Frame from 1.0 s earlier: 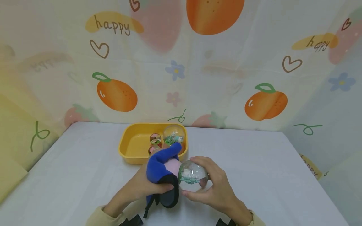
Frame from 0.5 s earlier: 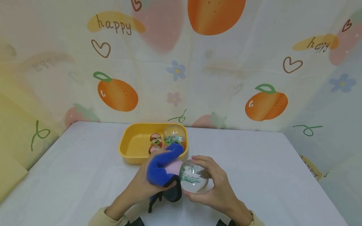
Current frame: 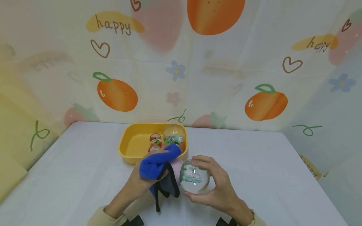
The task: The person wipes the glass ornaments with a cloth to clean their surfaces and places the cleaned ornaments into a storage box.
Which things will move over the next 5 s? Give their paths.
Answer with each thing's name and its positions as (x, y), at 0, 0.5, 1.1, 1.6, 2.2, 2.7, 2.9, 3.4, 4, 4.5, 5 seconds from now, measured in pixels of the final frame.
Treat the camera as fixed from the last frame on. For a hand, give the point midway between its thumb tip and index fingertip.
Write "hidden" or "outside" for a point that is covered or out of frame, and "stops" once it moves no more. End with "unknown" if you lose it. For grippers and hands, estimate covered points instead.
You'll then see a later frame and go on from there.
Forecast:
glass snow globe with pink base: (191, 175) (189, 179) (187, 180) (185, 178) (186, 174) (188, 179) (189, 180) (188, 183) (187, 185) (193, 173) (197, 164)
blue and dark gray cleaning cloth: (159, 171) (162, 175) (161, 173) (159, 172) (159, 172) (165, 176) (165, 174) (164, 177) (159, 175) (160, 174) (155, 183)
left hand: (165, 160) (170, 166) (169, 164) (166, 162) (166, 161) (171, 168) (170, 168) (172, 168) (165, 163) (167, 167) (163, 178)
right hand: (185, 177) (183, 183) (183, 184) (179, 183) (182, 175) (181, 180) (181, 181) (180, 188) (180, 192) (188, 176) (193, 166)

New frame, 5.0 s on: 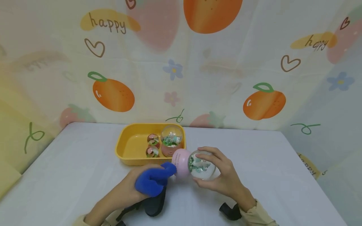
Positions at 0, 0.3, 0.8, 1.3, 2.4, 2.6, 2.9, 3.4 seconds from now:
glass snow globe with pink base: (195, 164) (190, 156) (163, 142) (146, 138) (136, 144) stops
blue and dark gray cleaning cloth: (153, 185) (159, 196) (161, 201) (162, 200) (163, 202) (162, 202) (164, 203) hidden
left hand: (160, 180) (166, 193) (167, 201) (167, 202) (167, 203) stops
right hand: (191, 167) (187, 159) (160, 143) (139, 137) (124, 142) (126, 141) (134, 143) unknown

